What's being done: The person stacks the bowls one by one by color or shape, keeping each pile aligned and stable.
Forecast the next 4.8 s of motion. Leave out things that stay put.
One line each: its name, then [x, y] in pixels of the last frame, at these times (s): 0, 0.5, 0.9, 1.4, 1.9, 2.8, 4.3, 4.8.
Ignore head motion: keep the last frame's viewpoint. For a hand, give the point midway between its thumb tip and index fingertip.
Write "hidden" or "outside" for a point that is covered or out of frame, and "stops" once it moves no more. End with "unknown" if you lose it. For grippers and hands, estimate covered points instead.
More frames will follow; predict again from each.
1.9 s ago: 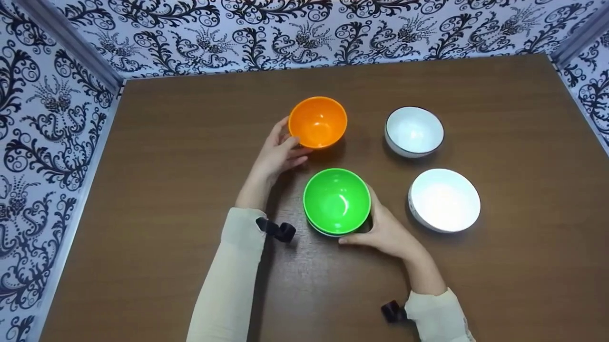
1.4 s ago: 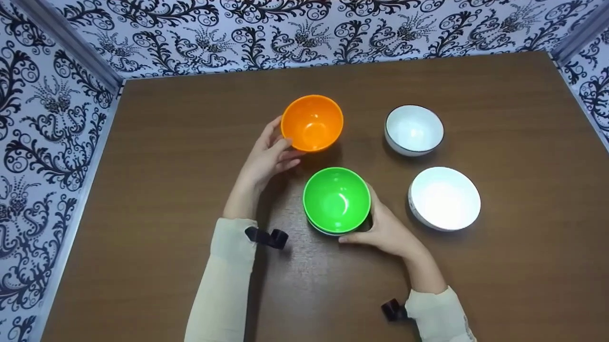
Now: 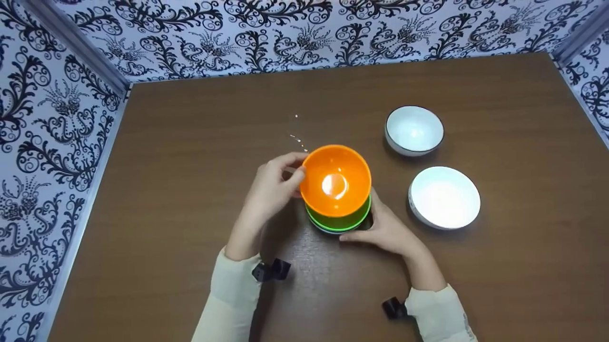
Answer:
orange plastic bowl: [335, 181] [339, 199] [340, 204] [340, 205] [339, 203] [335, 200] [334, 209] [334, 209]
left hand: [311, 167] [314, 179] [313, 179] [313, 179] [312, 178] [314, 176] [311, 183] [311, 181]
right hand: [348, 209] [350, 207] [351, 206] [357, 196] [358, 198] [359, 199] [434, 176] [497, 180]

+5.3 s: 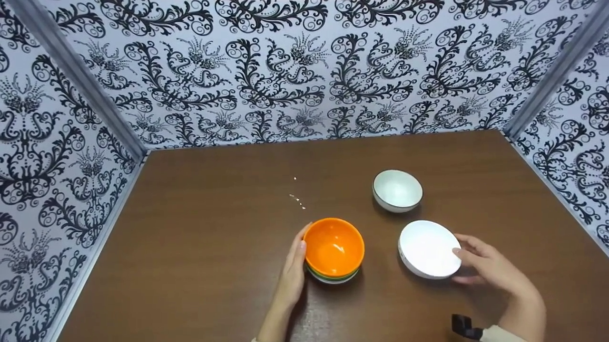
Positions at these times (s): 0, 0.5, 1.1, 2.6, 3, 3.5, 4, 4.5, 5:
plain white bowl: [429, 250] [429, 249] [426, 235] [352, 223] [345, 227] [341, 231] [336, 239] stops
right hand: [455, 247] [455, 249] [451, 237] [381, 222] [373, 224] [370, 225] [364, 230] [363, 232] [362, 234]

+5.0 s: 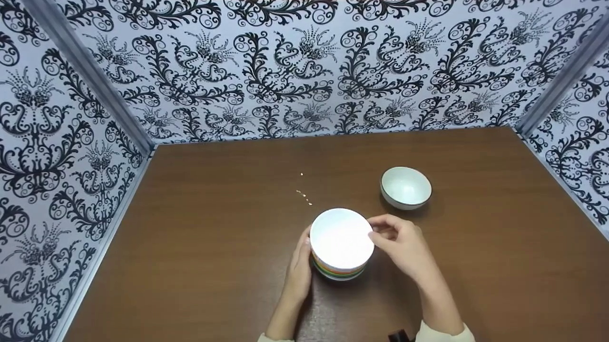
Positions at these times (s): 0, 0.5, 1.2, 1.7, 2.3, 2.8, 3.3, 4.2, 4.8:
right hand: [370, 231] [369, 231] [369, 231] [369, 231] [376, 227] [402, 220] [413, 218] [419, 214] [429, 207]

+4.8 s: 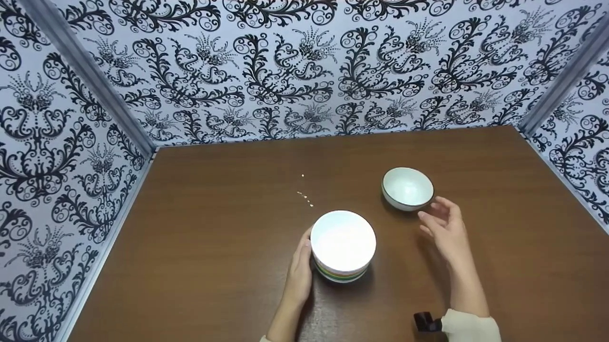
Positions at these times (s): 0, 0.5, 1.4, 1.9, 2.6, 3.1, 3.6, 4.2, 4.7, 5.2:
white bowl with dark rim: [407, 189] [407, 189] [408, 189] [407, 190] [404, 194] [399, 190] [376, 201] [354, 218] [346, 231] [343, 235]
right hand: [431, 208] [428, 203] [429, 198] [428, 201] [427, 205] [423, 198] [404, 204] [382, 210] [372, 216] [368, 217]

